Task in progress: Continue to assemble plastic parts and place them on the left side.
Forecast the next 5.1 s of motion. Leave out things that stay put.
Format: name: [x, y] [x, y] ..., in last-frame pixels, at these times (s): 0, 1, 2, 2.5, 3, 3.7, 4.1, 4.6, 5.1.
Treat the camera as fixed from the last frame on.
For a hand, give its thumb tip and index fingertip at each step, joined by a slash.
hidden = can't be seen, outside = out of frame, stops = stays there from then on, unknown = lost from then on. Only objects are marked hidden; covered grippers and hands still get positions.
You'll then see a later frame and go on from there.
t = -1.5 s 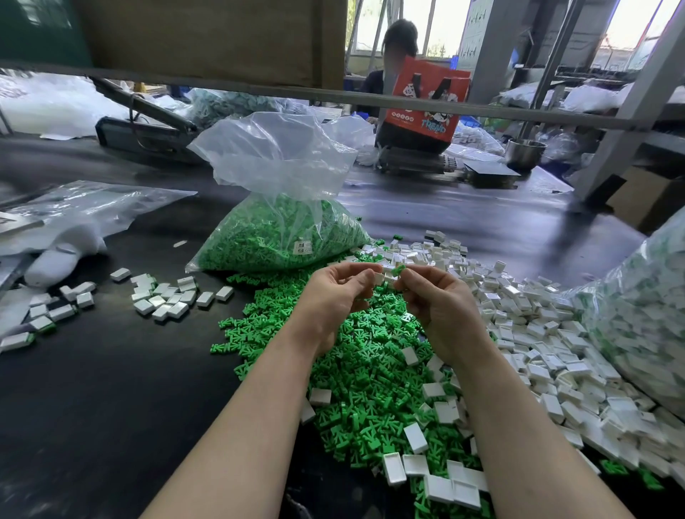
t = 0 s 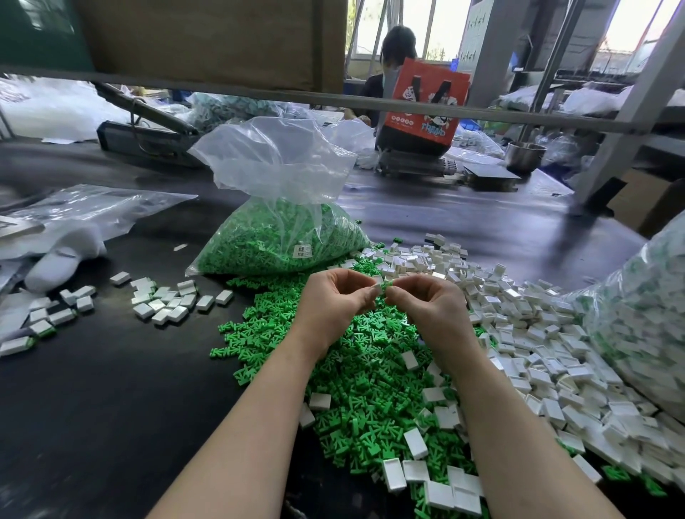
white plastic housing: [379, 286] [378, 300] [378, 294] [377, 286] [382, 298] [381, 309] [382, 311] [381, 309] [381, 305]
left hand: [379, 291]/[374, 289] [376, 304]/[381, 296] [375, 298]/[384, 289] [376, 287]/[370, 291] [381, 294]/[374, 318] [382, 307]/[368, 328] [381, 310]/[366, 328] [381, 306]/[373, 326] [379, 301]/[381, 321]
right hand: [385, 292]/[388, 289] [381, 305]/[383, 306] [383, 300]/[382, 305] [385, 292]/[385, 312] [385, 301]/[391, 319] [383, 312]/[388, 328] [383, 316]/[389, 330] [377, 309]/[386, 327] [380, 303]/[384, 321]

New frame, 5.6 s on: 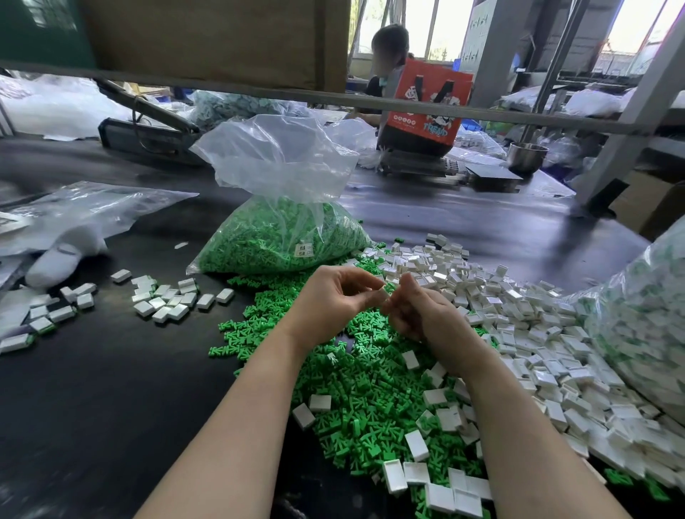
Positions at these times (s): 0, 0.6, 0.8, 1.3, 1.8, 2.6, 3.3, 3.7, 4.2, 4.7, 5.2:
white plastic housing: [386, 291] [393, 290] [394, 289] [391, 293] hidden hidden hidden hidden hidden [189, 301] [189, 301]
left hand: [385, 297]/[386, 288] [392, 296]/[394, 283] [392, 296]/[395, 283] [391, 296]/[394, 295] [391, 294]/[392, 300] [394, 295]/[396, 298] [391, 293]/[392, 297] [287, 267]/[287, 272] [213, 294]/[214, 286] [329, 278]/[328, 279] [374, 301]/[374, 301]
right hand: [403, 271]/[380, 312] [397, 277]/[378, 314] [398, 276]/[377, 311] [394, 276]/[360, 297] [389, 284]/[365, 311] [387, 280]/[375, 312] [389, 277]/[378, 311] [400, 269]/[389, 295] [419, 294]/[417, 290] [453, 320]/[453, 307] [428, 296]/[420, 290]

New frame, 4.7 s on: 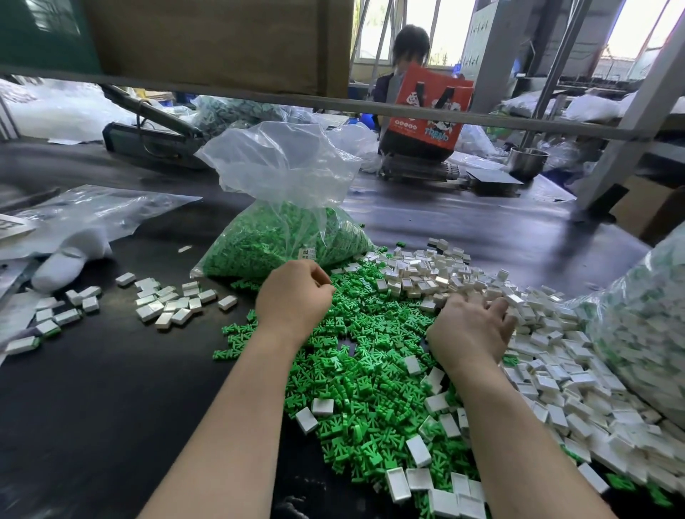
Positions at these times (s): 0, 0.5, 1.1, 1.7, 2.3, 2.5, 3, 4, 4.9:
white plastic housing: hidden hidden [381, 288] [380, 283] [375, 284] [378, 283] [394, 290] [385, 291] [383, 310]
green plastic clip: hidden hidden hidden hidden [391, 287] [390, 285] [403, 278] [390, 291] [388, 307]
left hand: [332, 283]/[331, 284] [376, 305]/[377, 305] [387, 292]/[382, 289] [381, 281]/[375, 279] [379, 291]/[375, 288] [381, 287]/[380, 282] [391, 293]/[394, 281] [381, 296]/[383, 292] [379, 310]/[383, 303]
right hand: [455, 325]/[454, 312] [430, 301]/[422, 295] [392, 297]/[384, 289] [363, 326]/[366, 322] [392, 293]/[394, 279] [397, 288]/[395, 277] [406, 282]/[405, 282] [392, 294]/[391, 296] [386, 313]/[390, 317]

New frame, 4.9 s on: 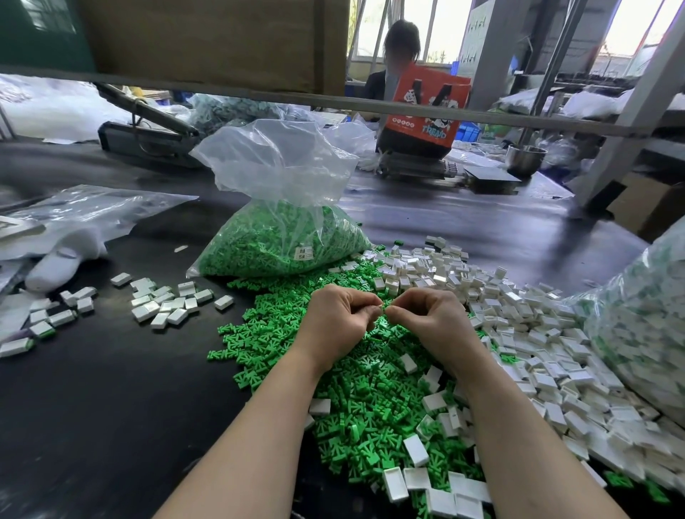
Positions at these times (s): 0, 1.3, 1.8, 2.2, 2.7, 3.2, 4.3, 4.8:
white plastic housing: [380, 308] [382, 293] [382, 290] [383, 292] [379, 284] [384, 300] [384, 304] [384, 298]
green plastic clip: [385, 305] [390, 295] [389, 290] [387, 294] [386, 291] [386, 297] hidden hidden
left hand: [376, 309]/[381, 302] [378, 299]/[383, 292] [380, 296]/[384, 292] [378, 294]/[384, 289] [379, 289]/[376, 302] [381, 297]/[381, 316] [386, 304]/[386, 321] [384, 296]/[389, 315]
right hand: [383, 311]/[388, 315] [394, 294]/[384, 302] [396, 285]/[389, 296] [389, 294]/[387, 305] [389, 290]/[387, 309] [386, 301]/[394, 325] [384, 308]/[392, 329] [383, 298]/[375, 320]

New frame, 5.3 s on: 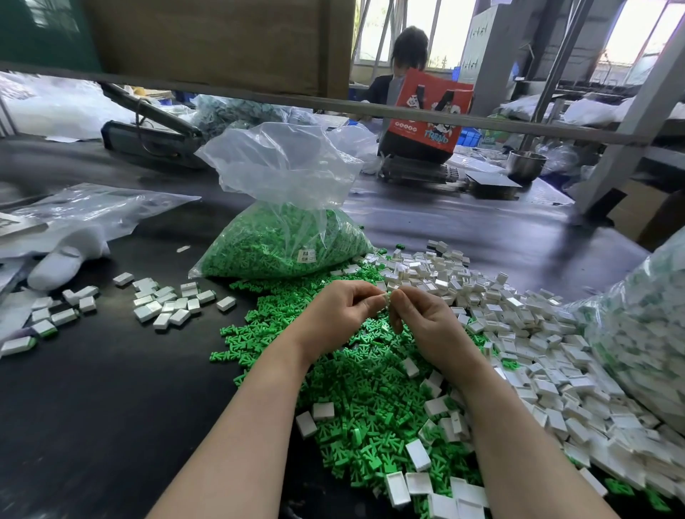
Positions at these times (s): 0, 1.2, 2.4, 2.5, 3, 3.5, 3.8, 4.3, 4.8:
white plastic housing: [390, 293] hidden hidden hidden hidden hidden hidden [211, 303] [211, 303]
left hand: [387, 300]/[395, 301] [389, 304]/[396, 307] [388, 308]/[394, 311] [386, 308]/[392, 310] [296, 278]/[296, 280] [202, 299]/[203, 289] [244, 277]/[236, 274] [357, 301]/[353, 306] [375, 311]/[373, 315]
right hand: [391, 293]/[382, 313] [391, 290]/[373, 323] [388, 297]/[371, 320] [387, 296]/[370, 319] [411, 284]/[406, 298] [402, 306]/[409, 290] [401, 309]/[405, 305] [456, 325]/[451, 317] [445, 312]/[443, 314]

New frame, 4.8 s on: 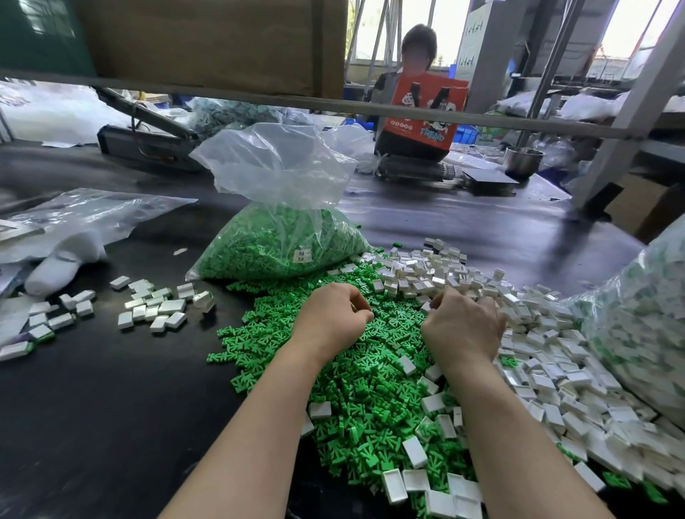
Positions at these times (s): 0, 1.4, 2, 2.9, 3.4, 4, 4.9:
white plastic housing: hidden [371, 275] [362, 268] [368, 279] [378, 283] [378, 286] [377, 308]
green plastic clip: hidden hidden hidden [385, 286] [389, 282] [382, 289] [381, 312]
left hand: [371, 309]/[370, 313] [378, 280]/[376, 267] [355, 269]/[366, 265] [366, 276]/[365, 268] [375, 282]/[372, 278] [380, 289]/[377, 285] [374, 310]/[373, 307]
right hand: [441, 309]/[440, 311] [365, 327]/[367, 307] [352, 334]/[361, 330] [386, 296]/[385, 274] [395, 285]/[389, 270] [386, 294]/[386, 287] [380, 312]/[381, 315]

